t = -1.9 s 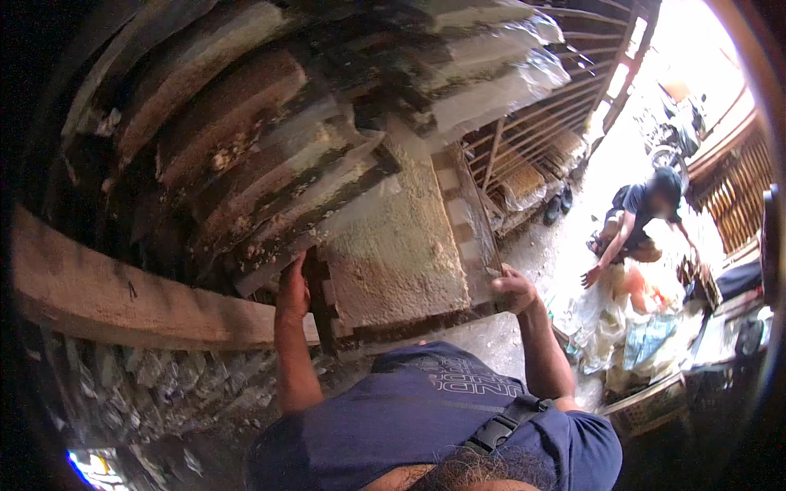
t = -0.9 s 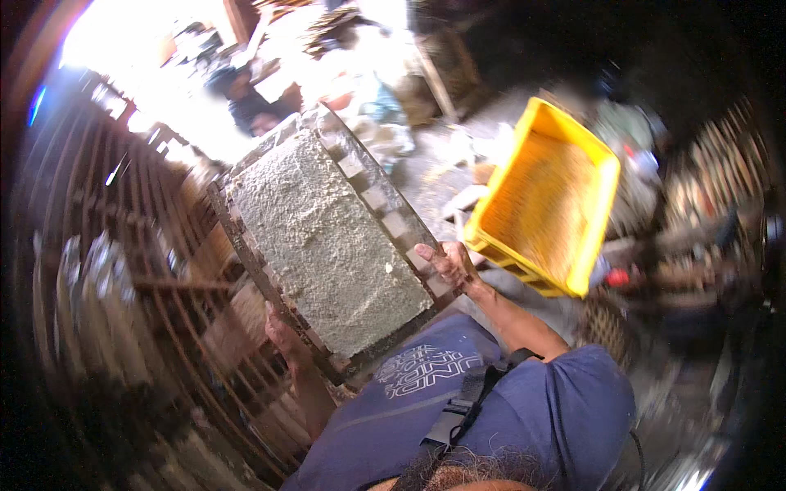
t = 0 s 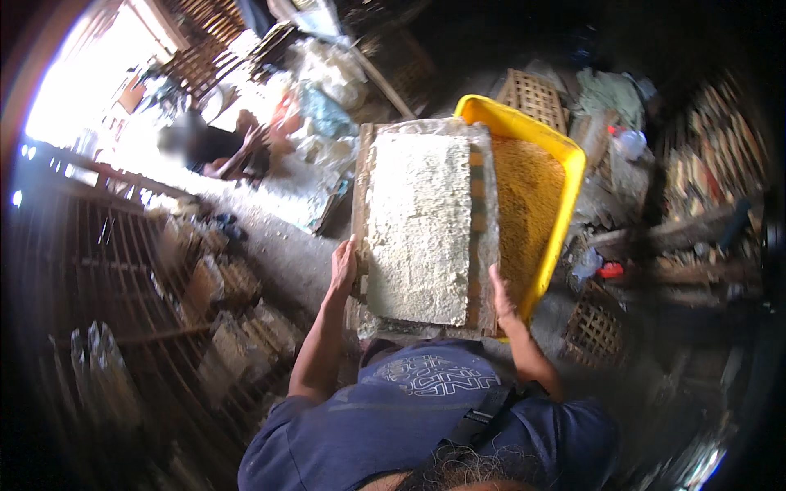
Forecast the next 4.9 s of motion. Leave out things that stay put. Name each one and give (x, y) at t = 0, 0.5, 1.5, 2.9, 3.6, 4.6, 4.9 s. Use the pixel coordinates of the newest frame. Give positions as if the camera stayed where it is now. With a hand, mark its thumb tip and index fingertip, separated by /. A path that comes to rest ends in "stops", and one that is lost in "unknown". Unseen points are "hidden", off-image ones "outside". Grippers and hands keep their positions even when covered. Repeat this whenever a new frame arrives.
left hand: (355, 237)/(364, 247) (349, 294)/(361, 304) (332, 305)/(353, 302) (328, 308)/(347, 307) (319, 310)/(339, 307) (303, 304)/(323, 301) (313, 306)/(332, 304)
right hand: (493, 265)/(494, 273) (500, 150)/(496, 148) (420, 277)/(419, 267) (509, 251)/(515, 249) (474, 153)/(473, 160) (462, 144)/(459, 149) (445, 264)/(443, 259)

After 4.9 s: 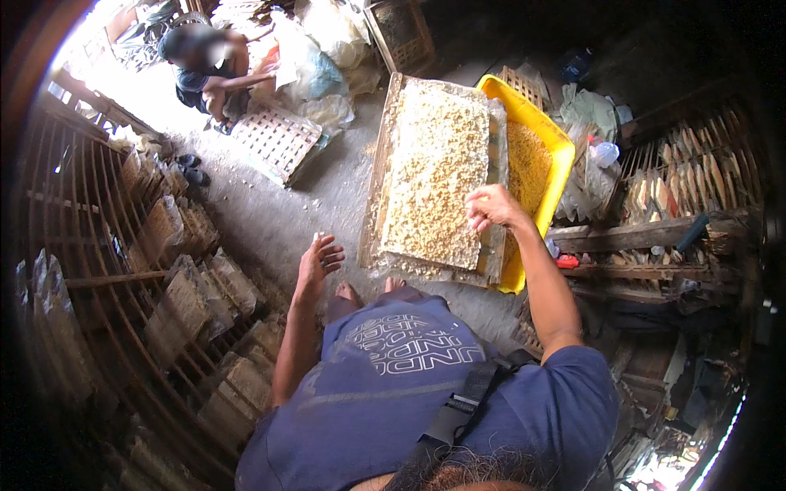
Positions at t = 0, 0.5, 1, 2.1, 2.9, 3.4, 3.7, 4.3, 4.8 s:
wooden tray with white slab: (437, 176) (443, 177) (371, 195) (184, 173) (209, 131) (194, 143) (182, 154) (152, 225) (152, 225)
left hand: (317, 236)/(334, 239) (362, 206)/(371, 217) (293, 238)/(307, 258) (159, 231)/(176, 238) (201, 164)/(214, 171) (184, 160)/(196, 175) (170, 168)/(179, 185) (205, 165)/(214, 177) (237, 328)/(246, 323)
right hand: (473, 201)/(468, 197) (519, 196)/(526, 190) (461, 244)/(460, 255) (245, 166)/(258, 188) (238, 85)/(251, 86) (201, 100)/(212, 101) (182, 111)/(193, 110) (208, 116)/(213, 115) (178, 245)/(187, 248)

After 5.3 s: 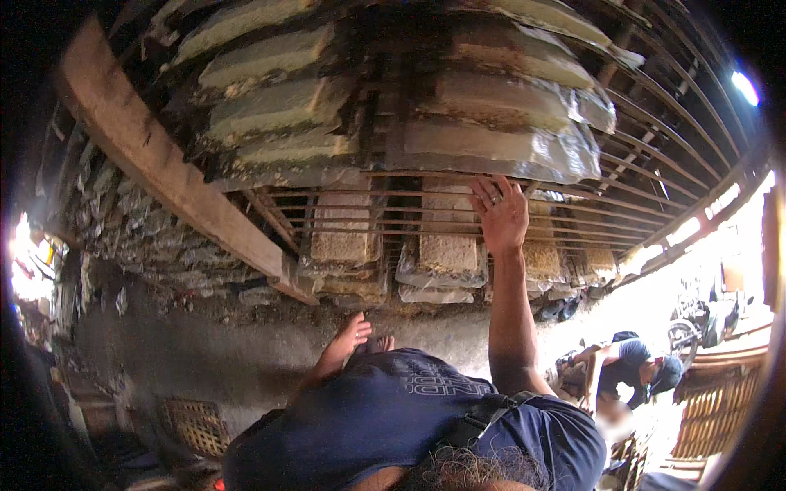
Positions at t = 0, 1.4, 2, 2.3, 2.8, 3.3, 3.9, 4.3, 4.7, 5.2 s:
plastic-lined tray with white slab: (491, 141) (495, 202) (482, 248) (487, 284) (478, 411) outside outside outside outside outside
left hand: (356, 315)/(363, 316) (425, 193)/(437, 189) (391, 286)/(402, 287) (386, 317)/(397, 318) (463, 354)/(469, 351) (411, 464)/(407, 457) (387, 476)/(387, 467) (370, 468)/(383, 455) (380, 462)/(388, 461) (362, 453)/(377, 460)
right hand: (515, 188)/(495, 176) (529, 275)/(515, 263) (553, 291)/(547, 308) (537, 365)/(515, 384) (423, 471)/(403, 459) outside/(311, 487) outside (314, 486)/(315, 485) outside outside

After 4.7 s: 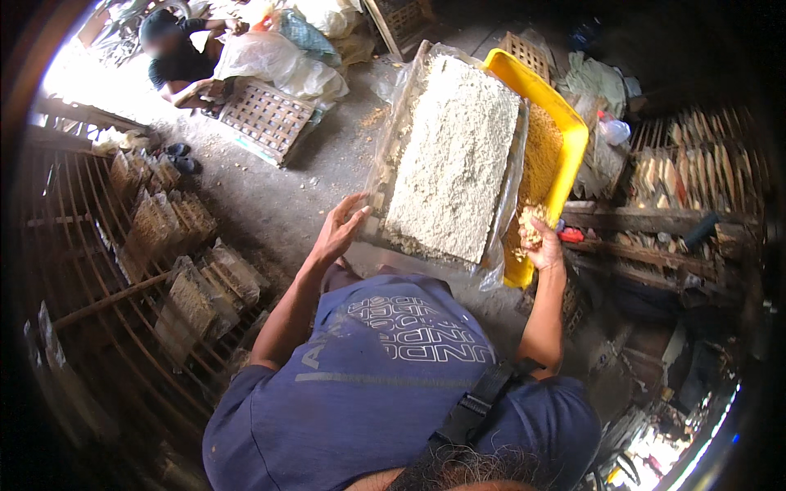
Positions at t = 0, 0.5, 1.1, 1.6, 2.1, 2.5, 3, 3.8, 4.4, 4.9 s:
plastic-lined tray with white slab: (454, 157) (451, 160) (451, 160) (451, 160) (451, 160) (451, 160) (451, 160) (459, 161) (411, 173) (173, 219)
left hand: (367, 211)/(366, 197) (366, 244)/(367, 216) (358, 227)/(359, 204) (374, 217)/(365, 202) (373, 211)/(368, 199) (372, 219)/(369, 204) (340, 237)/(341, 223) (367, 173)/(372, 198) (332, 234)/(349, 245) (198, 281)/(217, 278)
right hand: (534, 219)/(529, 212) (504, 97)/(504, 91) (539, 124)/(535, 124) (498, 50)/(499, 53) (497, 231)/(499, 230) (520, 170)/(518, 163) (503, 149)/(501, 141) (509, 220)/(503, 223) (501, 200)/(491, 216) (268, 170)/(289, 183)

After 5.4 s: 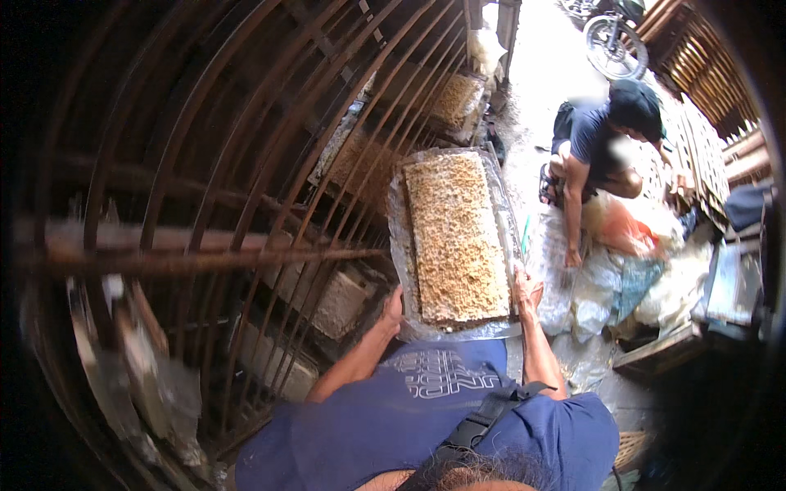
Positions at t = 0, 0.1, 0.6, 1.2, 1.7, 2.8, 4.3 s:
plastic-lined tray with white slab: (454, 239) (455, 209) (440, 144) (431, 115) (450, 78) (460, 133) (460, 133)
left hand: (397, 282)/(405, 285) (401, 267)/(409, 272) (402, 196)/(411, 204) (415, 162)/(394, 162) (434, 118)/(414, 124) (421, 443)/(420, 436) outside
right hand: (518, 265)/(519, 278) (520, 232)/(522, 247) (486, 126)/(495, 142) (446, 86)/(453, 95) (505, 158)/(511, 156) (432, 452)/(434, 448) outside

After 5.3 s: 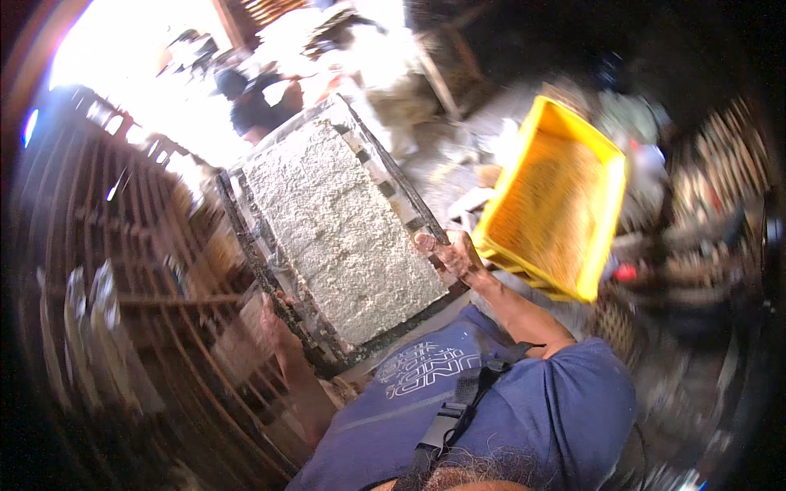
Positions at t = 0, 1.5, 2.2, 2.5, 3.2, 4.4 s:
dark-framed tray with white slab: (344, 233) (499, 189) (497, 196) (489, 199) (480, 203) (493, 205)
left hand: (267, 296)/(283, 293) (418, 219)/(422, 231) (418, 232)/(426, 240) (404, 245)/(414, 248) (322, 267)/(336, 268) (410, 247)/(421, 249)
right hand: (423, 242)/(436, 259) (541, 119)/(538, 116) (562, 252)/(560, 252) (523, 234)/(519, 229) (537, 212)/(533, 210) (544, 216)/(541, 210)

